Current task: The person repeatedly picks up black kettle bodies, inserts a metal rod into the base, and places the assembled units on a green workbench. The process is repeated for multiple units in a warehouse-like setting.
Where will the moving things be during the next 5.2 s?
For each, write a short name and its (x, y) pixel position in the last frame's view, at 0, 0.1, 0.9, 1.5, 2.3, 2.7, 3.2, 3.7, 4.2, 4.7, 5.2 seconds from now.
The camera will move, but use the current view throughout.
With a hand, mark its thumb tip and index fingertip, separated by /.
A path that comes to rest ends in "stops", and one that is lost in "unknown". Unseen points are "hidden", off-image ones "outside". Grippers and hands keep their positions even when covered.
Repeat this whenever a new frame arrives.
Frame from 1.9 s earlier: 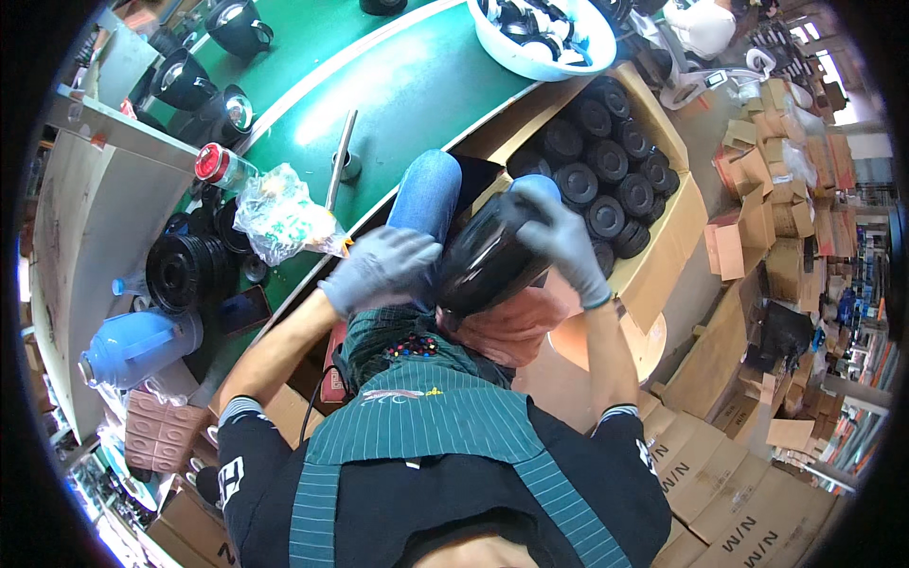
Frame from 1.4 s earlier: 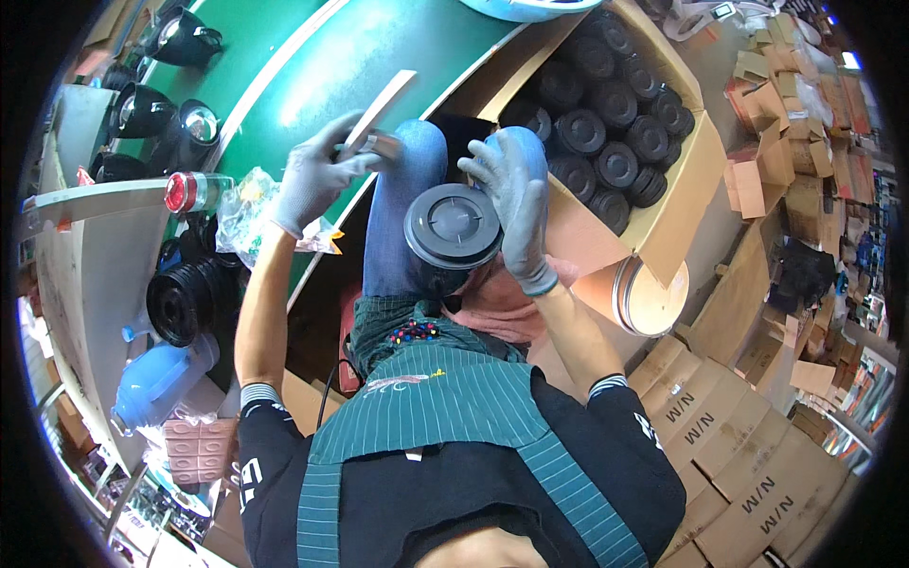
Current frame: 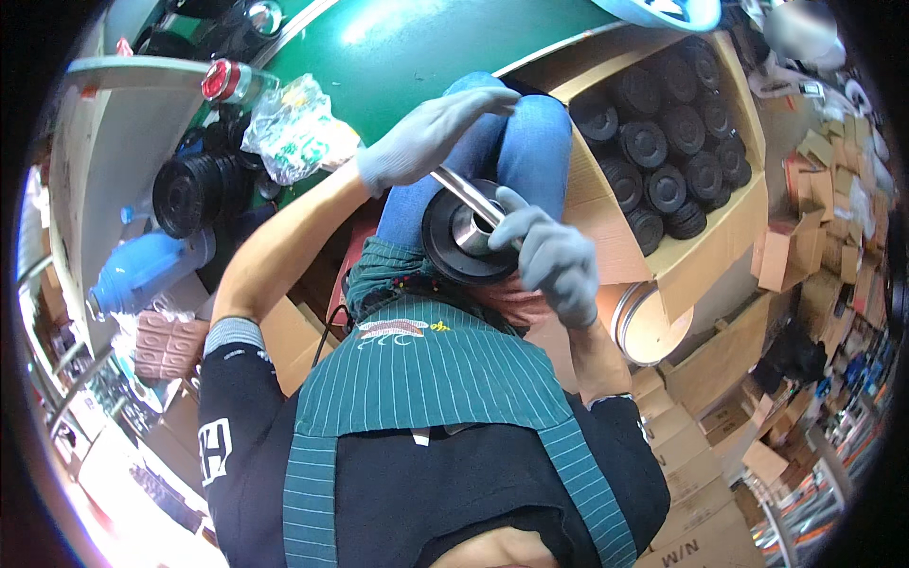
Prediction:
glossy black kettle with base cap: (467, 241) (467, 241) (467, 241) (532, 117) outside stops
metal T-handle socket wrench: (473, 209) (474, 207) (464, 108) (381, 61) stops
glossy black kettle body: outside outside outside outside outside outside (370, 1) (457, 181) (404, 189) (424, 192) (456, 172)
round black base cap: hidden hidden hidden hidden hidden hidden hidden (653, 195) (653, 195) (611, 181) (631, 179)
left hand: (483, 110)/(514, 98) (508, 115)/(536, 113) (410, 37)/(441, 88) (413, 130)/(386, 79) outside outside (335, 62)/(355, 25) (343, 157)/(383, 128) (340, 148)/(363, 141) (386, 159)/(410, 155) (415, 141)/(451, 146)
right hand: (546, 283)/(525, 288) (509, 317)/(480, 298) (488, 298)/(551, 205) (658, 147)/(610, 110) (472, 52)/(488, 17) (466, 49)/(483, 13) (403, 65)/(397, 20) (502, 289)/(549, 276) (474, 281)/(501, 261) (594, 180)/(646, 180) (610, 201)/(662, 150)

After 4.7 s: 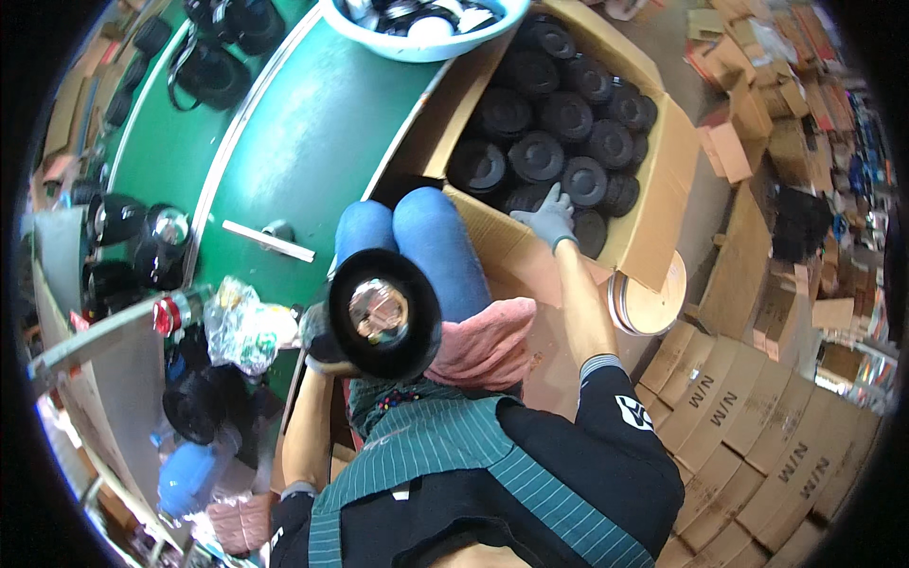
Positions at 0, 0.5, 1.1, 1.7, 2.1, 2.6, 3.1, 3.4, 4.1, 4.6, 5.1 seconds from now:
glossy black kettle body: (374, 315) (385, 291) (378, 327) (377, 316) (375, 320) (395, 323) (392, 307) (360, 308) (356, 334) (354, 330) (358, 346)
round black base cap: (531, 204) (524, 220) (451, 338) (457, 331) (462, 318) (493, 258) (484, 253) (452, 276) (442, 323) (432, 323) (425, 363)
left hand: (327, 308)/(346, 290) (337, 287)/(370, 270) (298, 283)/(357, 268) (288, 259)/(347, 255) (274, 292)/(338, 270) (339, 322)/(325, 287) (338, 318)/(341, 275) (311, 323)/(314, 279) (306, 339)/(306, 287) (301, 320)/(302, 280) (300, 338)/(305, 290)
right hand: (514, 214)/(561, 183) (511, 257)/(536, 175) (461, 383)/(447, 289) (467, 383)/(442, 296) (486, 376)/(444, 267) (492, 261)/(457, 210) (504, 262)/(450, 227) (475, 323)/(446, 223) (461, 352)/(420, 249) (451, 355)/(416, 250) (447, 413)/(412, 307)

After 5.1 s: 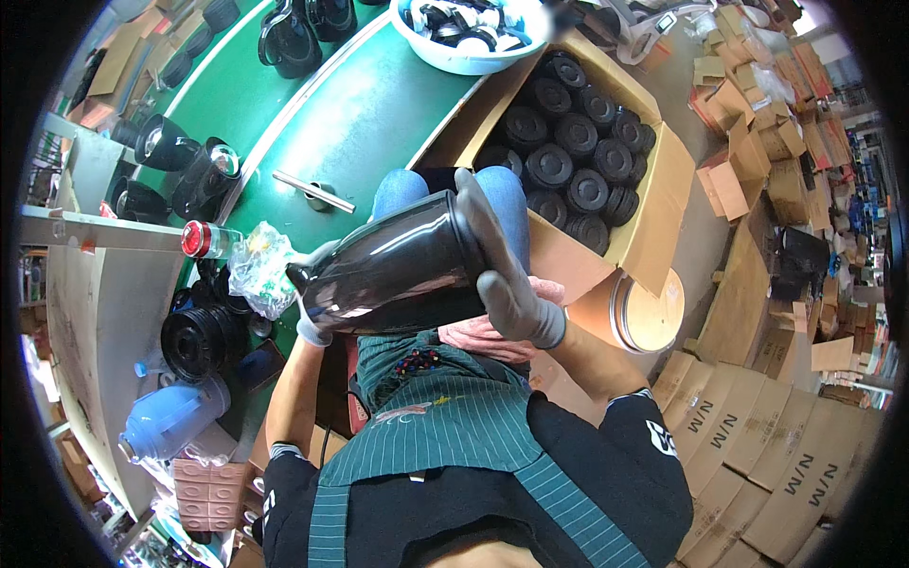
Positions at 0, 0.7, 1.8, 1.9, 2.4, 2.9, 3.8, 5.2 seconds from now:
metal T-handle socket wrench: (315, 193) (315, 193) (432, 263) (431, 265) (436, 279) (429, 279) (433, 271) (320, 174)
glossy black kettle body: (393, 267) (436, 290) (441, 308) (441, 308) (441, 308) (441, 308) (441, 308) (437, 298)
round black base cap: (469, 241) (431, 272) (439, 284) (434, 286) (438, 288) (437, 297) (442, 300) (432, 285)
left hand: (330, 273)/(340, 239) (317, 217)/(320, 174) (402, 220)/(393, 183) (398, 193)/(423, 177) (550, 206)/(567, 236) (411, 255)/(402, 239) (435, 283)/(404, 287) (314, 207)/(317, 185)
right hand: (484, 285)/(465, 191) (434, 300)/(424, 235) (494, 207)/(458, 231) (509, 259)/(481, 295) (364, 379)/(393, 354) (462, 166)/(390, 170) (466, 210)/(470, 235) (448, 339)/(445, 266)

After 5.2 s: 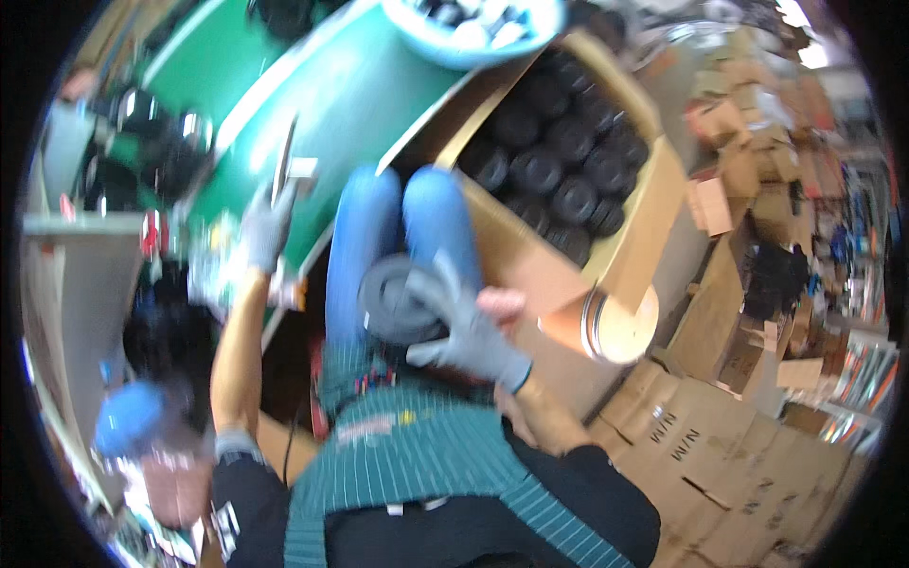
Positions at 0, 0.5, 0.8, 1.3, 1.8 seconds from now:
metal T-handle socket wrench: (290, 163) (281, 186) stops
glossy black kettle body: (405, 315) (431, 268) (397, 193) (271, 74) (230, 31)
round black base cap: (401, 300) (454, 249) (465, 157) hidden hidden
left hand: (281, 198)/(285, 174) (291, 215)/(262, 182) (357, 286)/(317, 249) (255, 118)/(232, 87) (229, 34)/(210, 16)
right hand: (414, 358)/(415, 281) (452, 302)/(466, 240) (495, 173)/(449, 161) (350, 120)/(359, 108) (349, 165)/(365, 118)

